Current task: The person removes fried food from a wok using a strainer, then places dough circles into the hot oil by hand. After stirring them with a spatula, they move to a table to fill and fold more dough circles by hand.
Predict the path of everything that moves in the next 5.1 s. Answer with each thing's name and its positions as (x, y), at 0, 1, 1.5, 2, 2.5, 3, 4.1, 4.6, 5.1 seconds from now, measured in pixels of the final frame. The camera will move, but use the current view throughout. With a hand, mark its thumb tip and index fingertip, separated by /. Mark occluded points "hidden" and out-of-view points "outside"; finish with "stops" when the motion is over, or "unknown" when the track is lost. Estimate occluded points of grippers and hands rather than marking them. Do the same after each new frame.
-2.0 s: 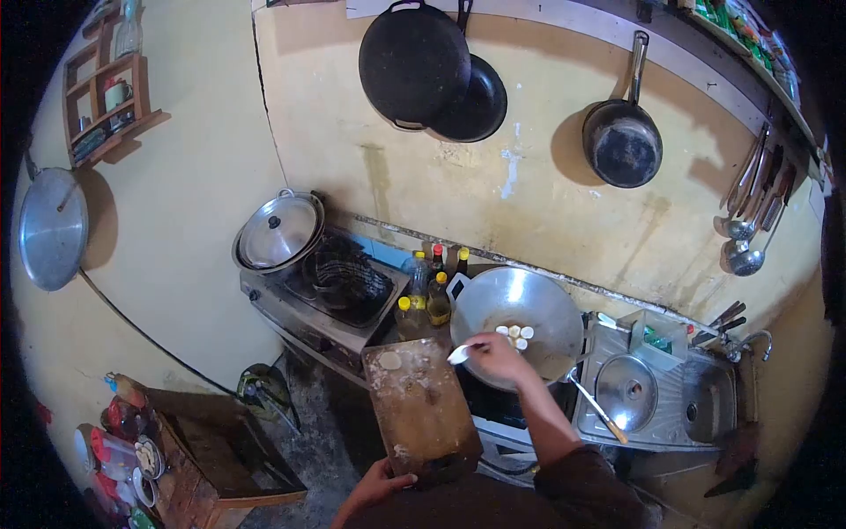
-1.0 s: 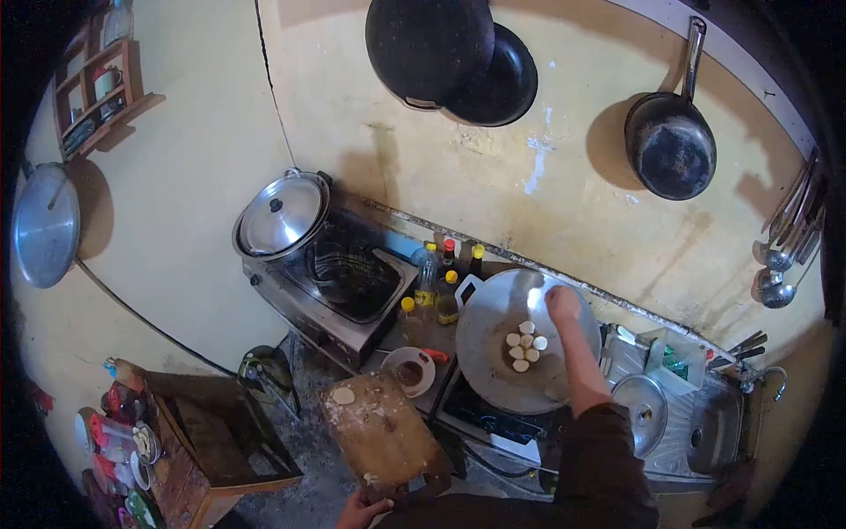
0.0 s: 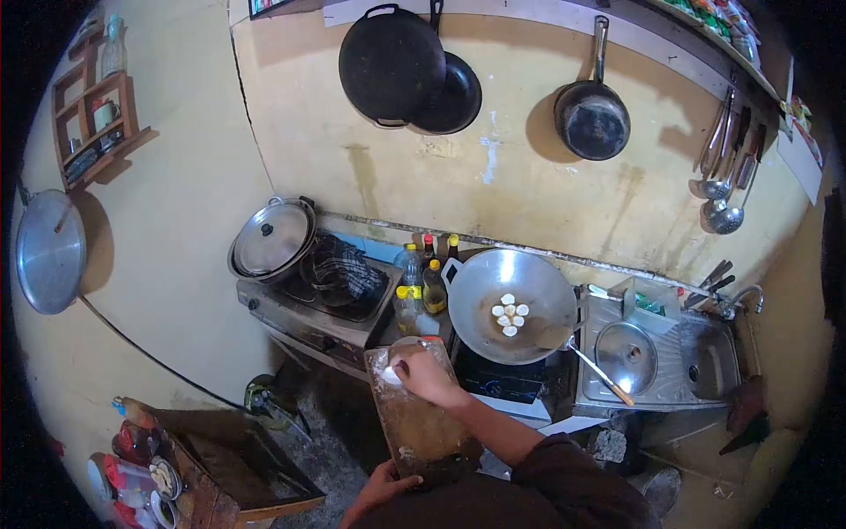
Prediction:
wooden cutting board: (420, 414) (414, 404) (390, 412) (371, 430) (379, 437) (379, 439) (375, 421) (404, 397) (417, 399)
metal spatula with wooden handle: (586, 360) (586, 360) (586, 360) (586, 361) (582, 357) (561, 347) (557, 321) (591, 363) (586, 360)
white dough circle: (393, 376) (491, 325) stops
left hand: (421, 478)/(417, 463) (433, 461)/(405, 451) (400, 464)/(395, 455) (369, 479)/(373, 468) (375, 483)/(374, 469) (380, 485)/(371, 471) (381, 467)/(371, 451) (409, 447)/(408, 437) (418, 452)/(416, 444)
right hand: (398, 367)/(398, 363) (490, 310)/(493, 308) (521, 323)/(521, 318) (616, 409)/(621, 393) (614, 392)/(621, 388) (591, 379)/(593, 380) (581, 358)/(584, 355) (620, 398)/(623, 390) (614, 388)/(619, 380)

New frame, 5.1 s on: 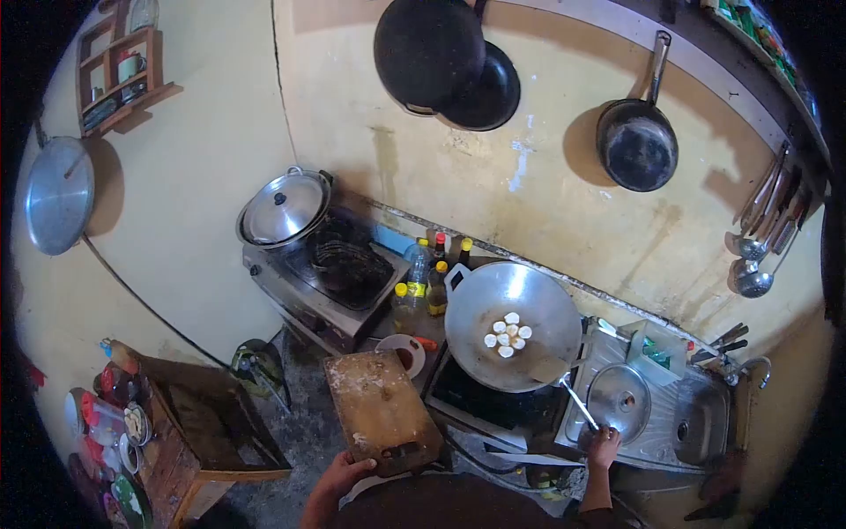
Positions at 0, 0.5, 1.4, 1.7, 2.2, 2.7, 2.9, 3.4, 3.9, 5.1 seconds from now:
wooden cutting board: (383, 411) (333, 424) outside outside (165, 494) (164, 483) (147, 483) (132, 481) stops
left hand: (373, 463)/(376, 453) (319, 479)/(327, 469) outside/(189, 528) outside (129, 518)/(127, 512) (136, 502)/(136, 501) (133, 501)/(133, 500) (135, 503)/(134, 499) (108, 494)/(108, 488) (127, 503)/(127, 499)
right hand: (598, 435)/(605, 428) (444, 445)/(452, 436) outside outside (172, 492)/(173, 488) (166, 477)/(174, 472) (148, 480)/(153, 471) (126, 487)/(128, 482) (113, 492)/(114, 484) (100, 475)/(102, 473)

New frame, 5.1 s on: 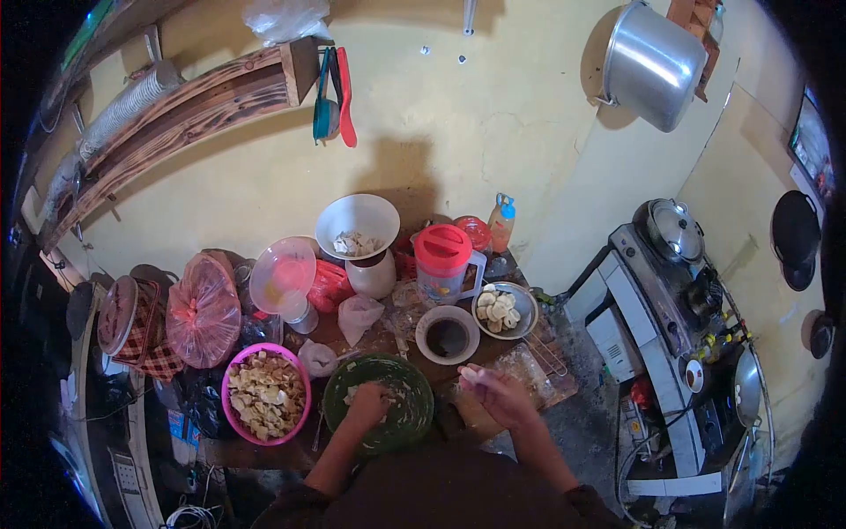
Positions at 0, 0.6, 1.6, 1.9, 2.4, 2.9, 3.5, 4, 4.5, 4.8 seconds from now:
small lump of dough: (469, 374) (444, 391) (452, 402) (445, 401) (455, 400) (450, 398) (457, 395) (462, 396) (445, 398) (457, 393)
left hand: (389, 405)/(391, 398) (437, 388)/(434, 377) (444, 402)/(447, 390) (442, 401)/(449, 398) (452, 409)/(448, 399) (442, 403)/(444, 398) (444, 400)/(446, 395) (456, 411)/(458, 390) (442, 400)/(445, 388) (447, 402)/(446, 379)
right hand: (481, 372)/(468, 365) (452, 397)/(451, 376) (459, 397)/(452, 401) (458, 405)/(453, 393) (457, 404)/(455, 397) (460, 410)/(452, 400) (457, 409)/(457, 397) (465, 402)/(469, 395) (452, 404)/(449, 389) (459, 399)/(453, 387)

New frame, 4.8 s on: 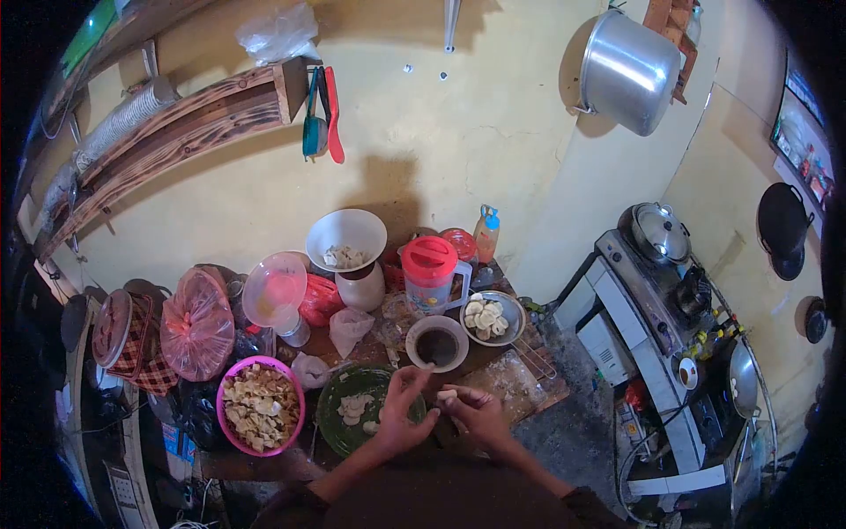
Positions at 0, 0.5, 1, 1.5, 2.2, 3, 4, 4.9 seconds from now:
small lump of dough: (447, 395) (439, 403) (444, 413) (442, 404) (446, 412) (445, 408) (472, 406) (472, 403)
left hand: (438, 404)/(435, 381) (436, 402)/(440, 405) (436, 407)/(442, 412) (439, 405)/(449, 405) (447, 417)/(453, 419) (446, 414)/(449, 414) (458, 431)/(459, 420) (454, 425)/(462, 410)
right hand: (449, 401)/(443, 390) (447, 405)/(440, 393) (444, 412)/(435, 414) (447, 408)/(441, 421) (454, 403)/(450, 408) (451, 405)/(447, 401) (480, 404)/(484, 397) (477, 415)/(476, 405)

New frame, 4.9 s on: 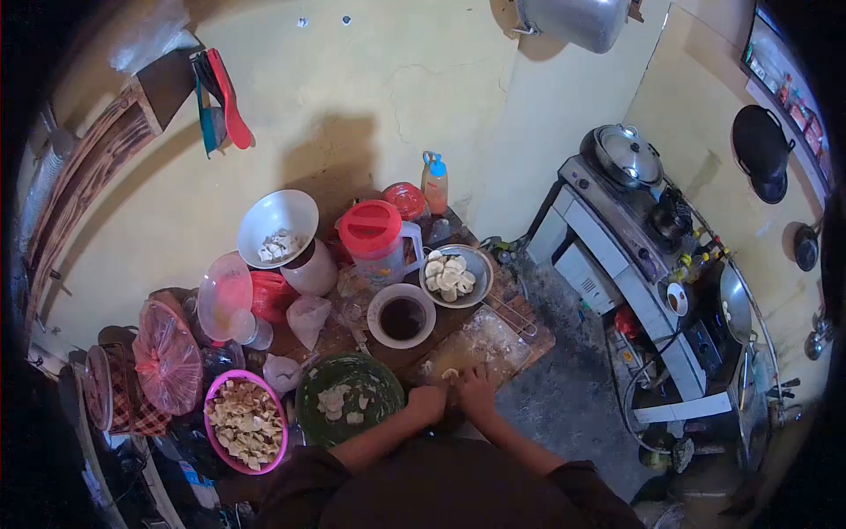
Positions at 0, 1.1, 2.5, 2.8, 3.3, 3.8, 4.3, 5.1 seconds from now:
left hand: (437, 402)/(443, 383) (433, 408)/(433, 380) (438, 402)/(446, 382) (440, 399)/(444, 385) (441, 398)/(442, 384) (441, 402)/(444, 385) (430, 393)/(426, 361) (427, 393)/(425, 361)

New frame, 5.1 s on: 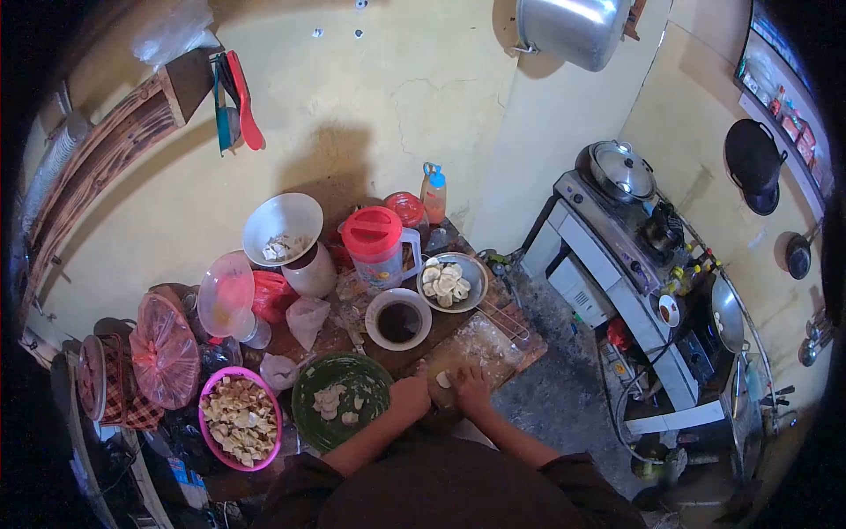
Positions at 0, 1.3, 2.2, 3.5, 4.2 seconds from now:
left hand: (422, 393)/(420, 362) (423, 391)/(419, 362) (428, 396)/(429, 368) (431, 413)/(438, 385) (433, 409)/(438, 380)

